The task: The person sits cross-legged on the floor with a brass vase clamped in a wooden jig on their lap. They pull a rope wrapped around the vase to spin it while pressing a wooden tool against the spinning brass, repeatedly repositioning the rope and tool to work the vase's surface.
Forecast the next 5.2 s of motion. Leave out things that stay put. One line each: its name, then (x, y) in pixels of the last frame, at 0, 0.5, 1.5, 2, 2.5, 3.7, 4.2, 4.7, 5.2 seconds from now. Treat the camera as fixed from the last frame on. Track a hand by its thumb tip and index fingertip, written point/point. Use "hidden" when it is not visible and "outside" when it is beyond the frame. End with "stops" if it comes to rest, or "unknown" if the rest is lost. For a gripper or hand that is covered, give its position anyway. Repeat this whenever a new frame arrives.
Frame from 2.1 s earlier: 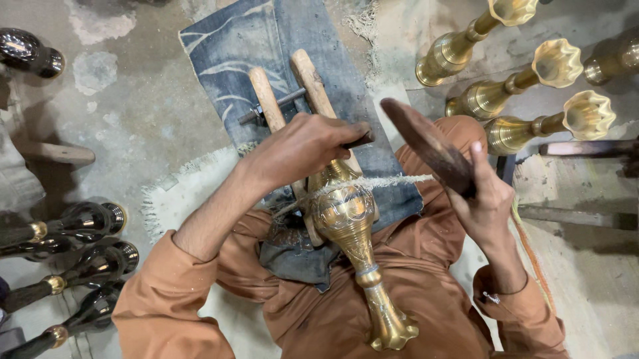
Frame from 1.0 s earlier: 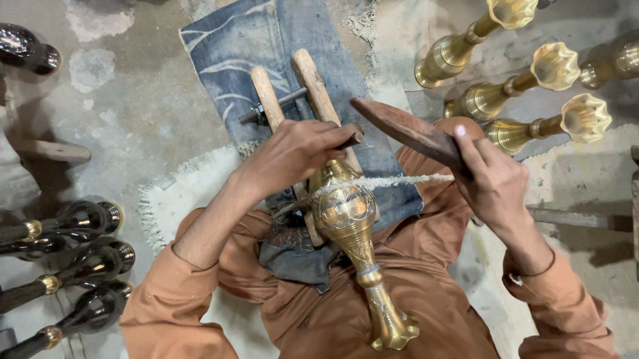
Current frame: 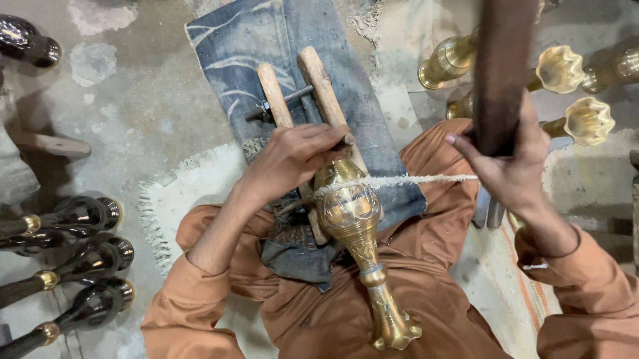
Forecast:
dark wooden striking stick: (502, 75) (408, 138) (362, 108) (400, 105) (405, 104) (442, 181) (384, 223) (388, 220) (460, 168)
small metal chisel: (342, 144) (325, 157) (293, 180) (295, 179) (301, 178) (286, 126) (262, 133) (285, 124) (356, 136)
left hand: (340, 157)/(348, 132) (328, 164)/(342, 138) (312, 156)/(303, 152) (311, 158)/(300, 159) (322, 154)/(313, 148) (306, 140)/(300, 121) (284, 146)/(276, 132) (304, 145)/(297, 120) (354, 151)/(359, 124)
right hand: (455, 138)/(518, 84) (462, 133)/(459, 98) (396, 97)/(312, 93) (442, 77)/(352, 76) (436, 92)/(358, 77) (410, 230)/(424, 210) (368, 282)/(373, 222) (368, 278)/(357, 240) (444, 224)/(463, 178)

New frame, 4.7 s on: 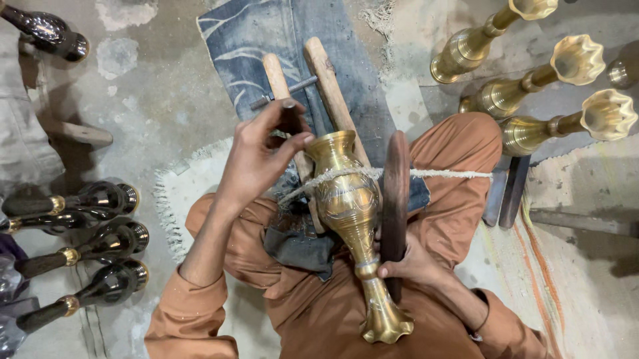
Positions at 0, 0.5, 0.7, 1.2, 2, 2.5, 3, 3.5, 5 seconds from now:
dark wooden striking stick: (394, 214) (469, 163) (435, 159) (466, 129) (461, 166) (414, 164) (469, 148) (427, 144) (382, 99)
small metal chisel: (290, 115) (361, 128) (363, 128) (373, 133) (376, 148) (375, 148) (371, 146) (363, 128) (325, 140)
left hand: (308, 135)/(302, 110) (359, 143)/(365, 116) (358, 144)/(366, 113) (362, 146)/(373, 129) (356, 156)/(377, 149) (354, 149)/(379, 150) (354, 152)/(378, 144) (362, 144)/(374, 119) (339, 144)/(332, 127)
right hand: (371, 272)/(362, 234) (450, 220)/(473, 174) (423, 209)/(436, 166) (427, 181)/(468, 145) (408, 188)/(450, 160) (402, 196)/(440, 162) (425, 176)/(467, 143) (420, 185)/(451, 141) (433, 121)/(433, 60)

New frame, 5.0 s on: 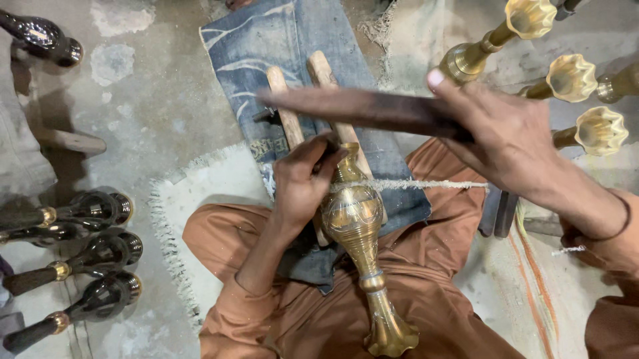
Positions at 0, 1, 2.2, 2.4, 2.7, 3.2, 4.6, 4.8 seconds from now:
dark wooden striking stick: (384, 112) (489, 148) (428, 145) (516, 128) (537, 131) (447, 111) (395, 126) (365, 126)
small metal chisel: (326, 152) (370, 146) (367, 146) (367, 148) (366, 151) (354, 144) (306, 184) (307, 186)
left hand: (340, 155)/(334, 139) (361, 160)/(383, 136) (361, 161)/(377, 131) (362, 165)/(378, 134) (362, 165)/(375, 141) (349, 155)/(360, 134) (326, 164)/(320, 167) (325, 161)/(320, 164)
right hand: (434, 134)/(435, 76) (453, 184)/(511, 153) (453, 187)/(465, 145) (474, 171)/(538, 142) (462, 166)/(492, 151) (459, 153)/(482, 106) (467, 113)/(369, 108) (451, 99)/(370, 74)

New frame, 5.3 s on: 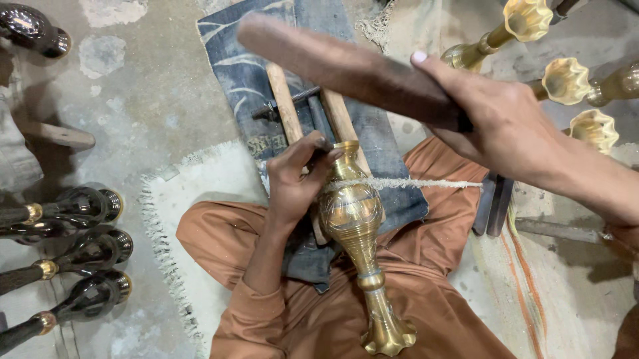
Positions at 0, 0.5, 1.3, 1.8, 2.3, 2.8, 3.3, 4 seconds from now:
dark wooden striking stick: (364, 78) (410, 150) (392, 224) (386, 224) (417, 206) (481, 108) (475, 140) (412, 179)
small metal chisel: (318, 154) (351, 148) (301, 125) (287, 126) (352, 130) (361, 134) (374, 143) (374, 157)
left hand: (336, 154)/(324, 140) (356, 158)/(369, 142) (317, 140)/(315, 121) (303, 145)/(302, 125) (359, 151)/(366, 115) (362, 150)/(366, 117) (364, 154)/(384, 136) (358, 160)/(386, 156)
right hand: (436, 123)/(424, 52) (445, 177)/(454, 135) (381, 274)/(389, 236) (367, 282)/(363, 235) (403, 250)/(407, 218) (449, 177)/(488, 131) (425, 193)/(462, 153) (405, 210)/(452, 179)

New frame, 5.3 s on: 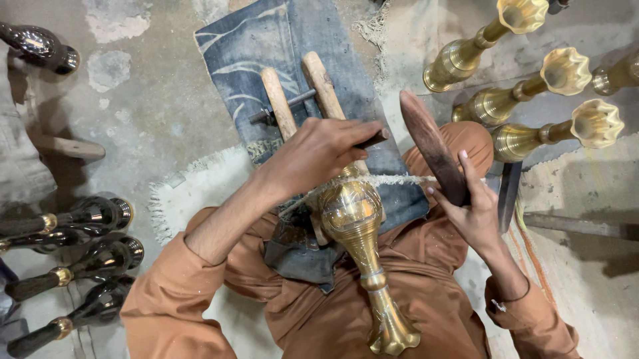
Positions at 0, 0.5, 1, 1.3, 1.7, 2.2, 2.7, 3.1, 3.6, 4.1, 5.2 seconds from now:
dark wooden striking stick: (435, 152) (547, 104) (475, 84) (394, 118) (397, 128) (475, 149) (468, 135) (498, 124) (443, 130) (450, 141) (398, 49)
small metal chisel: (369, 141) (367, 140) (351, 141) (335, 145) (319, 168) (363, 139) (370, 146) (365, 145) (363, 146) (363, 149) (323, 152)
left hand: (363, 154)/(382, 127) (360, 154)/(378, 130) (353, 153)/(355, 127) (343, 152)/(341, 131) (336, 157)/(332, 138) (356, 154)/(375, 126) (359, 159)/(380, 136) (357, 157)/(376, 136) (356, 159)/(372, 131) (355, 159)/(373, 138) (338, 154)/(330, 135)
right hand: (432, 192)/(462, 151) (461, 168)/(513, 132) (439, 154)/(462, 102) (444, 138)/(439, 81) (455, 133)/(433, 84) (434, 189)/(463, 167) (446, 175)/(487, 147) (437, 175)/(483, 128) (448, 173)/(488, 126) (443, 167)/(471, 138) (456, 110)/(480, 8)

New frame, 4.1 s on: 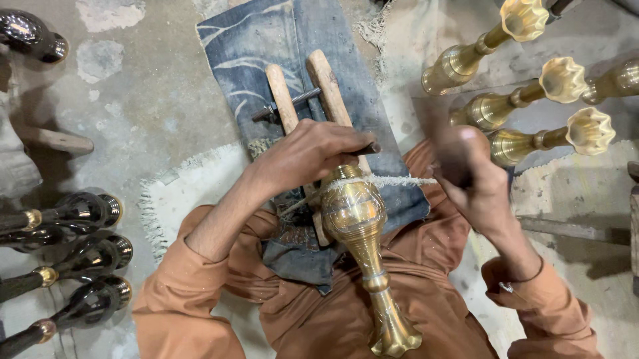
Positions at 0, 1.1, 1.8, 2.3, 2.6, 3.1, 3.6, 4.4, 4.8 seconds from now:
dark wooden striking stick: (447, 145) (407, 51) (320, 97) (392, 107) (396, 104) (381, 84) (410, 150) (382, 230) (396, 217)
small metal chisel: (363, 150) (324, 152) (308, 164) (307, 172) (308, 173) (325, 154) (358, 151) (271, 149) (267, 147)
left hand: (355, 160)/(374, 139) (339, 154)/(332, 135) (325, 155)/(322, 151) (325, 156)/(316, 149) (328, 156)/(315, 150) (342, 152)/(332, 143) (357, 160)/(375, 145) (293, 158)/(286, 145) (289, 160)/(285, 146)
right hand: (440, 170)/(468, 142) (460, 114)/(492, 14) (418, 105)/(365, 55) (458, 86)/(379, 70) (459, 83)/(400, 55) (442, 117)/(429, 66) (440, 169)/(467, 131) (373, 293)/(377, 241) (377, 281)/(367, 250)

